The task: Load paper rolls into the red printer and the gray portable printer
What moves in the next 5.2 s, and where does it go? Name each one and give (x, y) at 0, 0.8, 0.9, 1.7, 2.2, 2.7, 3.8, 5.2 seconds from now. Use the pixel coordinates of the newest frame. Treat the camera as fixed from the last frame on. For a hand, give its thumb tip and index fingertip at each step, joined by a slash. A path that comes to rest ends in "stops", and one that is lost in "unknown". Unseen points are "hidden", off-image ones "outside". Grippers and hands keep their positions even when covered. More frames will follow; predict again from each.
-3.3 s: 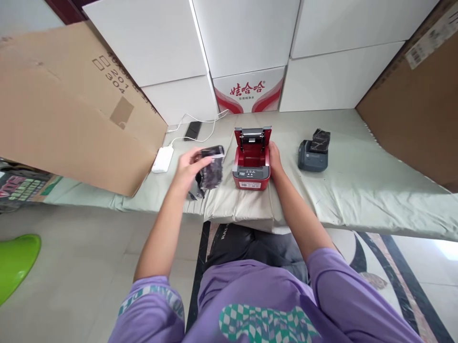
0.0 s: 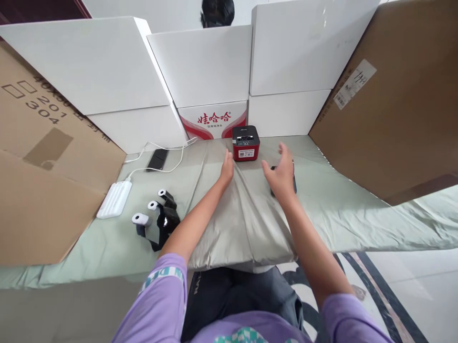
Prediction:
gray portable printer: (283, 181) (227, 195) stops
left hand: (233, 151)/(232, 147) (218, 202)/(220, 189) (218, 203)/(218, 190) stops
right hand: (263, 161)/(278, 143) (221, 206)/(240, 187) (221, 207)/(237, 189) (219, 206)/(237, 190) (218, 207)/(236, 191) stops

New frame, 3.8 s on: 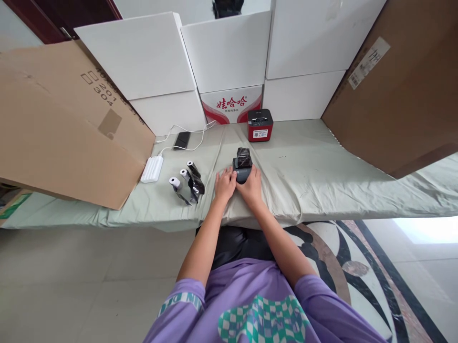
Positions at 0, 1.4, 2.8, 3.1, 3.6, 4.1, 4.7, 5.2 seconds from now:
black paper roll with long tail: hidden hidden (242, 161) (242, 162) (242, 164) (242, 163) (258, 152) (211, 140)
right hand: (235, 177)/(251, 163) (235, 177)/(250, 163) (251, 154)/(246, 145) (249, 159)/(245, 156) (243, 163)/(241, 163) (241, 167)/(240, 162) (257, 155)/(257, 149) (211, 145)/(209, 134)

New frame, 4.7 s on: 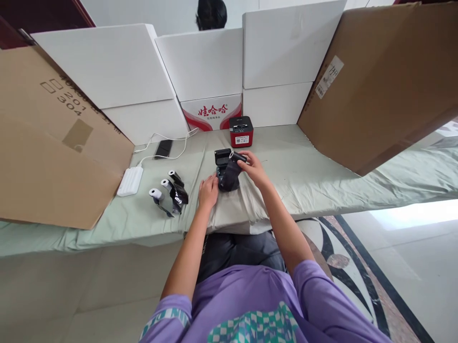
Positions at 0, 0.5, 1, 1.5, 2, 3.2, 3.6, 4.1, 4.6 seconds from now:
black paper roll with long tail: (238, 158) (190, 149) (147, 178) (149, 184) stops
white paper roll with dark gray tail: (155, 194) (155, 194) (155, 194) (155, 194) (201, 172) (225, 168) (225, 171) hidden hidden
right hand: (238, 161)/(238, 155) (191, 154)/(188, 143) (153, 179)/(144, 183) (161, 192)/(153, 191) (200, 177)/(201, 165) (227, 169)/(222, 166) (227, 157)/(227, 147) (229, 169)/(227, 157) (229, 171)/(225, 159)

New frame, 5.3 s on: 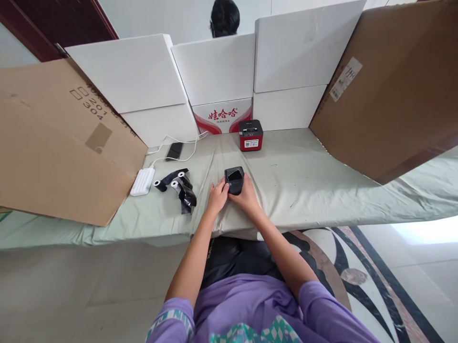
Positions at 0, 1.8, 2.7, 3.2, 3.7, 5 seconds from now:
red printer with dark lid: (250, 135) (237, 167) (235, 177) stops
gray portable printer: (235, 181) (287, 165) stops
black paper roll with white-edged tail: hidden hidden hidden (235, 176) (235, 176) (148, 192)
left hand: (227, 184)/(230, 177) (225, 174)/(225, 165) (221, 181)/(223, 170) (223, 181)/(222, 169) (219, 178)/(220, 173) (154, 192)/(149, 186)
right hand: (230, 194)/(242, 172) (239, 182)/(249, 163) (251, 166)/(247, 164) (250, 167)/(247, 164) (247, 169)/(245, 165) (246, 167)/(245, 166)

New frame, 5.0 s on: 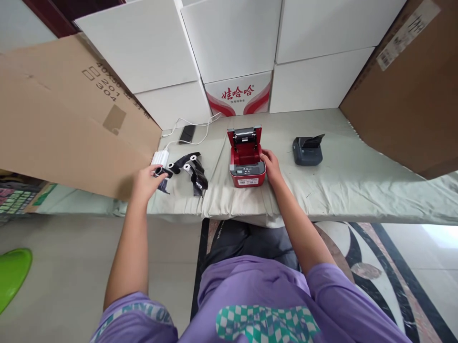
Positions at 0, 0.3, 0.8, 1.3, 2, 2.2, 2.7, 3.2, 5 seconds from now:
red printer with dark lid: (247, 165) (247, 165) (247, 165) (247, 165) (247, 167) (246, 167) (248, 166) (247, 165) (270, 115)
black paper roll with white-edged tail: (162, 173) (168, 183) stops
white paper roll with black tail: (189, 169) (189, 169) (186, 166) (230, 154) (247, 162) (247, 161) (247, 161) hidden hidden
left hand: (168, 174)/(164, 167) (174, 182)/(170, 175) (189, 168)/(189, 159) (232, 159)/(232, 149) (246, 163)/(252, 162) (249, 150)/(253, 150) (239, 147)/(240, 151) (239, 163)/(243, 162) (255, 117)/(253, 114)
right hand: (260, 153)/(259, 151) (260, 153)/(259, 151) (261, 153)/(258, 151) (260, 153)/(258, 151) (260, 153)/(258, 150) (260, 153)/(259, 150) (264, 149)/(260, 149) (258, 158)/(259, 146) (269, 128)/(281, 113)

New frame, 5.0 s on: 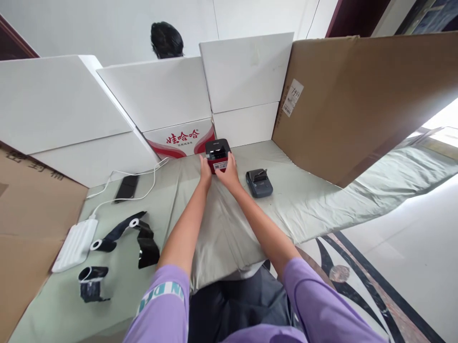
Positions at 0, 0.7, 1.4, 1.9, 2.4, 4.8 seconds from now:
gray portable printer: (259, 184) (242, 193) (214, 210) (214, 209) (215, 206) hidden
white paper roll with dark gray tail: hidden hidden hidden hidden (214, 202) (148, 204)
left hand: (204, 158)/(202, 154) (204, 211)/(205, 199) (200, 222)/(205, 205) stops
right hand: (219, 169)/(227, 153) (237, 205)/(251, 185) (209, 225)/(224, 201) (212, 223)/(222, 199) (219, 190)/(211, 189) (149, 211)/(145, 206)

